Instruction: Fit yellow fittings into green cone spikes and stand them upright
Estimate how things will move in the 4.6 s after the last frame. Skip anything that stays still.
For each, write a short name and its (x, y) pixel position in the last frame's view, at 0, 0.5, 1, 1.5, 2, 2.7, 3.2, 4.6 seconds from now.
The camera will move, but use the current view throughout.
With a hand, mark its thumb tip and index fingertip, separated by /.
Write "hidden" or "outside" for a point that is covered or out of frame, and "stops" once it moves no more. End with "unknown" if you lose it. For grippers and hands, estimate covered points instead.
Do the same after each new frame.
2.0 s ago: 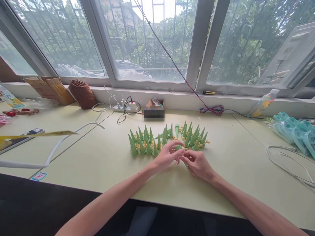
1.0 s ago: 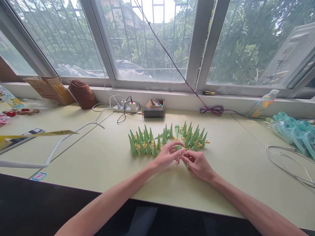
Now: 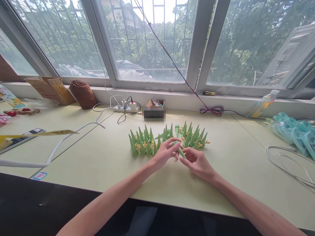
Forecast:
green cone spike: (181, 152) (184, 149) (185, 153) (187, 155) (186, 153) (190, 152) (195, 148) (176, 153)
left hand: (181, 144)/(182, 143) (178, 140)/(178, 144) (181, 143)/(187, 156) (185, 148)/(181, 154) (183, 145)/(179, 154) (183, 148)/(181, 149) (184, 156)/(181, 162) (178, 156)/(182, 152)
right hand: (181, 158)/(181, 156) (186, 153)/(185, 149) (189, 148)/(187, 151) (190, 145)/(193, 154) (190, 145)/(190, 157) (187, 150)/(188, 154) (192, 146)/(194, 150) (186, 149)/(185, 151)

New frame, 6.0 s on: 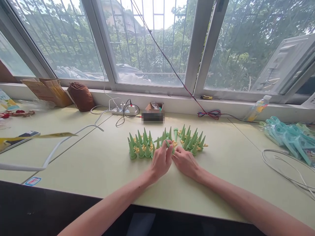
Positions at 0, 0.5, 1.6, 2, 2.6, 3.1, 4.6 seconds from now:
green cone spike: (170, 147) (170, 149) (174, 151) stops
small yellow fitting: (175, 149) hidden (182, 152) stops
left hand: (171, 146)/(173, 146) (171, 146)/(172, 147) (177, 150)/(177, 153) (179, 152)/(179, 154) stops
right hand: (174, 155)/(175, 160) (175, 159)/(175, 164) (185, 152)/(184, 153) (184, 154)/(183, 155) (183, 154)/(182, 155) (183, 154)/(183, 158) (182, 156)/(182, 154)

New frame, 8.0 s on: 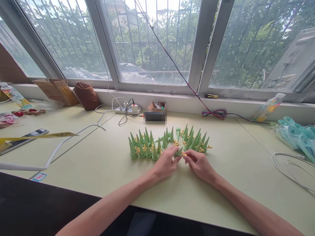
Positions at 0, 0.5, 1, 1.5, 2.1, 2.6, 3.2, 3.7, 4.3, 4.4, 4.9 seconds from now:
green cone spike: (179, 153) (179, 152) (179, 152) (179, 151) (179, 151) (179, 151) (183, 159) (192, 158) (196, 155) (196, 156) (194, 157)
left hand: (181, 156)/(180, 158) (181, 156)/(179, 159) (182, 157)/(177, 159) (183, 157)/(181, 160) (184, 157)/(181, 160) (184, 158)/(181, 161) (187, 166)/(183, 165) (184, 161)/(183, 161) (186, 170)/(184, 174) (187, 171)/(185, 176) (187, 175)/(185, 180)
right hand: (184, 155)/(184, 159) (185, 154)/(187, 163) (185, 155)/(187, 162) (185, 155)/(188, 162) (184, 156)/(187, 161) (185, 155)/(189, 164) (187, 154)/(188, 157) (197, 149)/(197, 157) (206, 150)/(201, 153) (204, 150)/(200, 154) (196, 150)/(196, 153)

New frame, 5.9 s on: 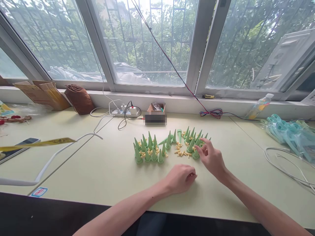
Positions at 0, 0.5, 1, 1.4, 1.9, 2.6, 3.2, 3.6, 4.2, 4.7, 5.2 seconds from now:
green cone spike: (174, 138) (174, 138) (174, 138) (181, 142) (181, 149) (179, 147) (177, 145) (177, 144) (182, 148) stops
left hand: (192, 176)/(192, 182) (193, 174)/(191, 180) (191, 172)/(191, 177) (184, 157)/(185, 153) (185, 156)/(184, 155) (185, 153)/(184, 152) (184, 152)/(182, 152) (184, 151)/(181, 151) (179, 149)/(177, 159) (183, 150)/(183, 152) (184, 152)/(184, 152)
right hand: (197, 146)/(199, 142) (179, 126)/(179, 126) (176, 130)/(178, 133) (186, 133)/(190, 140) (190, 142)/(194, 149) (189, 160)/(185, 155) (186, 159)/(185, 159) (186, 154)/(187, 157) (187, 156)/(184, 156) (187, 155)/(185, 157) (188, 154)/(184, 156)

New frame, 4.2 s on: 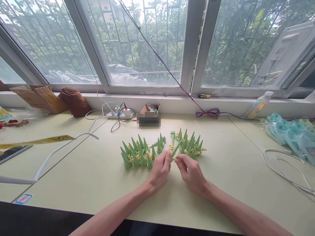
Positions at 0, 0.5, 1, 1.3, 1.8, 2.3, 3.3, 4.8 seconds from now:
left hand: (170, 153)/(168, 164) (174, 154)/(175, 156) (175, 156)/(176, 156) (175, 156)/(175, 157) (174, 155)/(173, 157) (178, 161)/(176, 160) (176, 156)/(177, 154) (177, 158)/(177, 156)
right hand: (178, 161)/(175, 161) (178, 160)/(177, 161) (180, 158)/(176, 160) (179, 158)/(177, 162) (177, 160)/(175, 158) (180, 158)/(180, 165) (177, 158)/(175, 155) (178, 158)/(176, 162)

